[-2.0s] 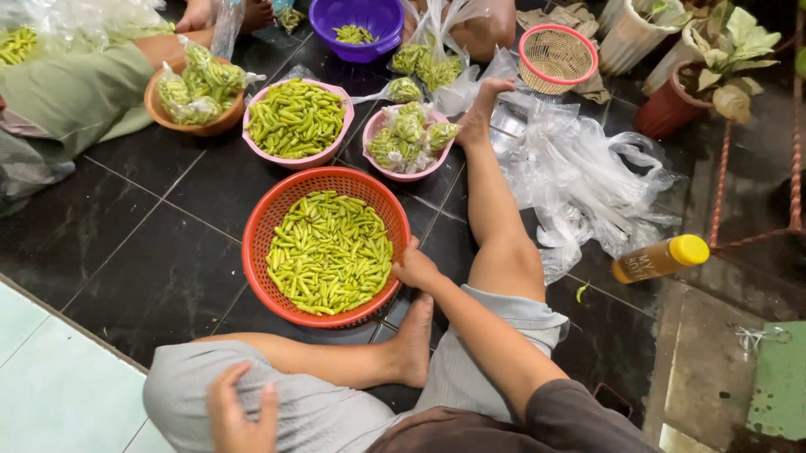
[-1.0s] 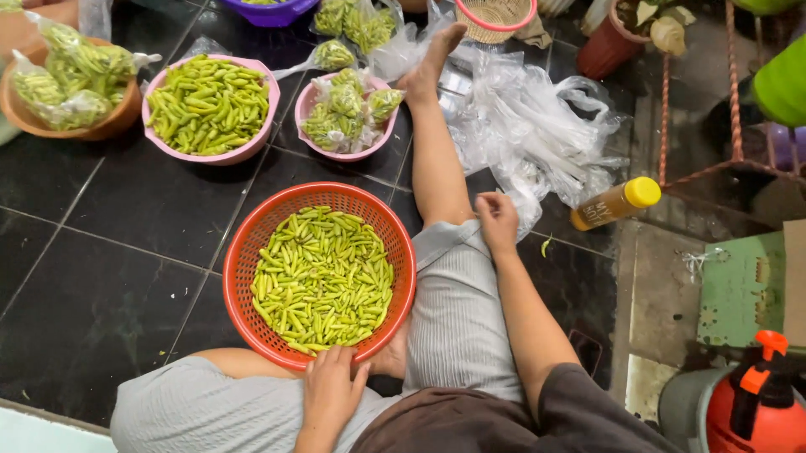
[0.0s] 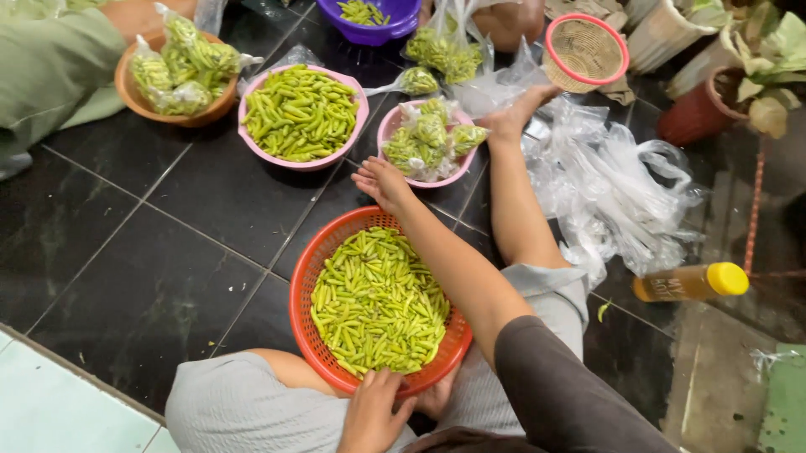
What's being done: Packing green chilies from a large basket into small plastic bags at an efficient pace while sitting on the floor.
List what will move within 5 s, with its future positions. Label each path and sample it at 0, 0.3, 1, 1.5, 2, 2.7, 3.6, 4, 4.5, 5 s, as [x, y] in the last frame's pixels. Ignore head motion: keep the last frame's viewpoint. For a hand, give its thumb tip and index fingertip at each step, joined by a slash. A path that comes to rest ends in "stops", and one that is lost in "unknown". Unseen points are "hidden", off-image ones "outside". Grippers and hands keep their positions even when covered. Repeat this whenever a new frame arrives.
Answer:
red plastic basket of green chilies: [379, 302] [384, 303] [394, 327] stops
large pink plastic bowl: [302, 117] [312, 117] [332, 148] [368, 229] [391, 219] [403, 209] [386, 241] [380, 251] [378, 273] [387, 260]
left hand: [412, 402]/[404, 380] [422, 400]/[411, 382] [374, 351]/[371, 332] [295, 275]/[310, 257] [312, 273]/[312, 249] [323, 278]/[328, 250] [312, 277]/[309, 262] [302, 274]/[322, 263] stops
right hand: [370, 165]/[367, 160] [345, 154]/[337, 156] [395, 188]/[388, 168] [420, 252]/[421, 228] [438, 253]/[447, 215] [451, 243]/[473, 204] [439, 257]/[460, 213] [425, 276]/[444, 217] [429, 283]/[443, 222] [441, 266]/[458, 212]

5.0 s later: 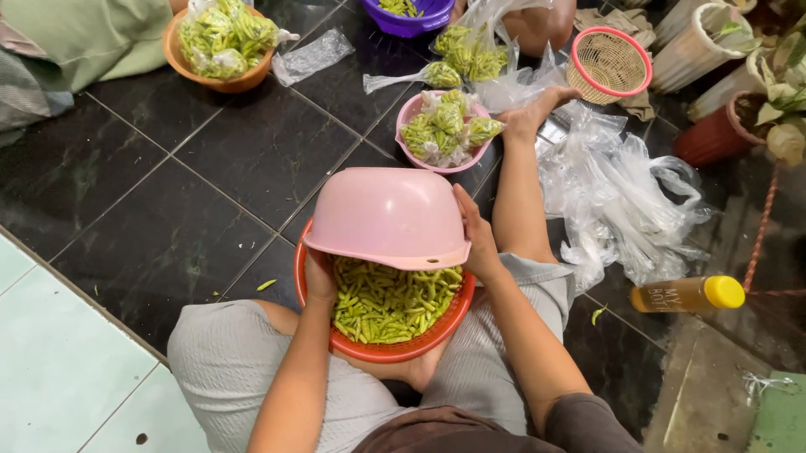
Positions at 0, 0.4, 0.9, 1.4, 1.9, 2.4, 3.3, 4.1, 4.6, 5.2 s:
large pink plastic bowl: [387, 218] [394, 215] [396, 220] [384, 212] [362, 95] [348, 127] stops
small clear plastic bag: hidden hidden hidden hidden hidden hidden [594, 263] [442, 308] [332, 274] [352, 284]
left hand: [304, 232]/[329, 220] [321, 238]/[333, 228] [356, 253]/[356, 243] [362, 264]/[354, 253] [284, 272]/[275, 273] [283, 271]/[278, 277] [408, 345]/[406, 335] [384, 356]/[383, 351] [374, 340]/[365, 338] [377, 337]/[378, 321]
right hand: [438, 235]/[459, 185] [444, 242]/[474, 183] [453, 234]/[482, 182] [438, 220]/[459, 180] [394, 158]/[419, 136] [387, 150]/[397, 151] [589, 280]/[589, 266] [497, 261]/[488, 254] [392, 379]/[387, 314] [400, 326]/[399, 319]

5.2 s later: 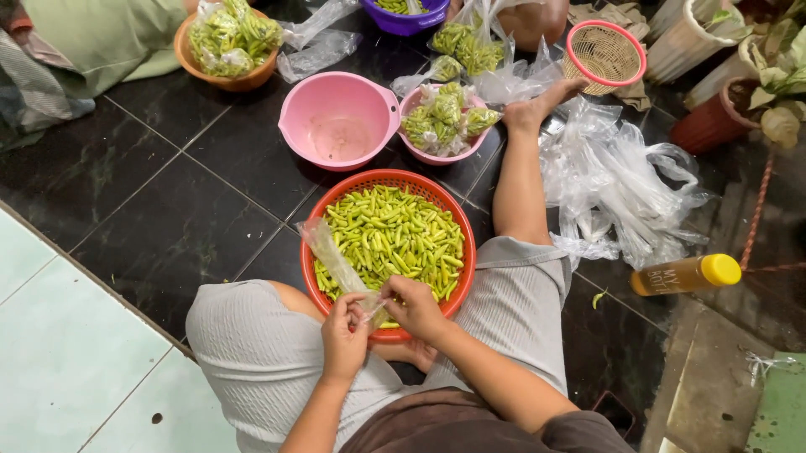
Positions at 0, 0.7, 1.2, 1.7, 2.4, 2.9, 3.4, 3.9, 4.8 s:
small clear plastic bag: [340, 267] [351, 270] [347, 286] [362, 296] [369, 299] [376, 287] [380, 284] [382, 297] [384, 289]
left hand: [365, 317]/[365, 302] [359, 305]/[361, 303] [352, 315]/[346, 307] [375, 318]/[373, 310] [382, 330]/[387, 319] [379, 315]/[386, 308] [379, 302]/[377, 294] [385, 303]/[386, 298] [386, 308]/[385, 308]
right hand: [385, 306]/[384, 299] [380, 313]/[376, 296] [375, 314]/[373, 297] [380, 297]/[382, 289] [393, 318]/[385, 303] [402, 270]/[412, 240] [390, 264]/[385, 248] [389, 290]/[381, 271] [382, 258]/[364, 233]

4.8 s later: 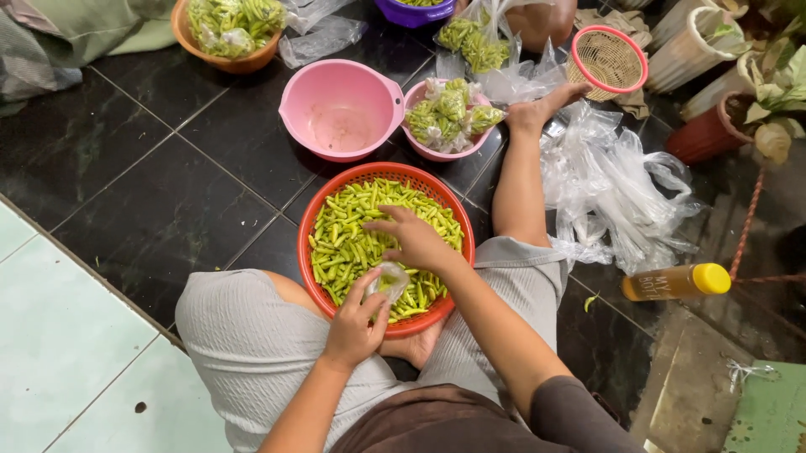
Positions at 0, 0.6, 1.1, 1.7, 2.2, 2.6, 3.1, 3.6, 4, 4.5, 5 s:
right hand: [386, 253]/[369, 226] [402, 243]/[397, 226] [399, 280]/[392, 271] [395, 286]/[388, 275] [388, 284]/[379, 273] [389, 286]/[366, 270] [389, 239]/[388, 229] [375, 250]/[371, 231] [386, 251]/[378, 237] [396, 247]/[391, 234] [391, 276]/[382, 261]

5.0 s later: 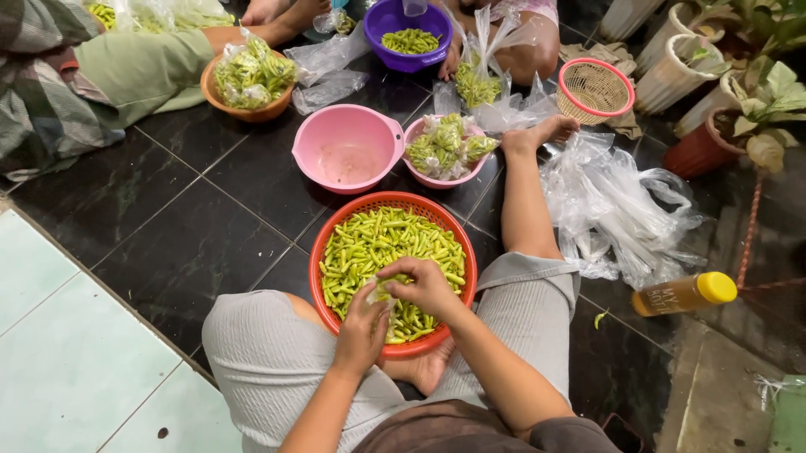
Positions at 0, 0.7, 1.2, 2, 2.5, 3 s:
right hand: [390, 289]/[381, 276] [395, 311]/[376, 291] [393, 301]/[393, 295] [363, 283]/[358, 254] [378, 270]/[370, 257] [396, 247]/[390, 227]

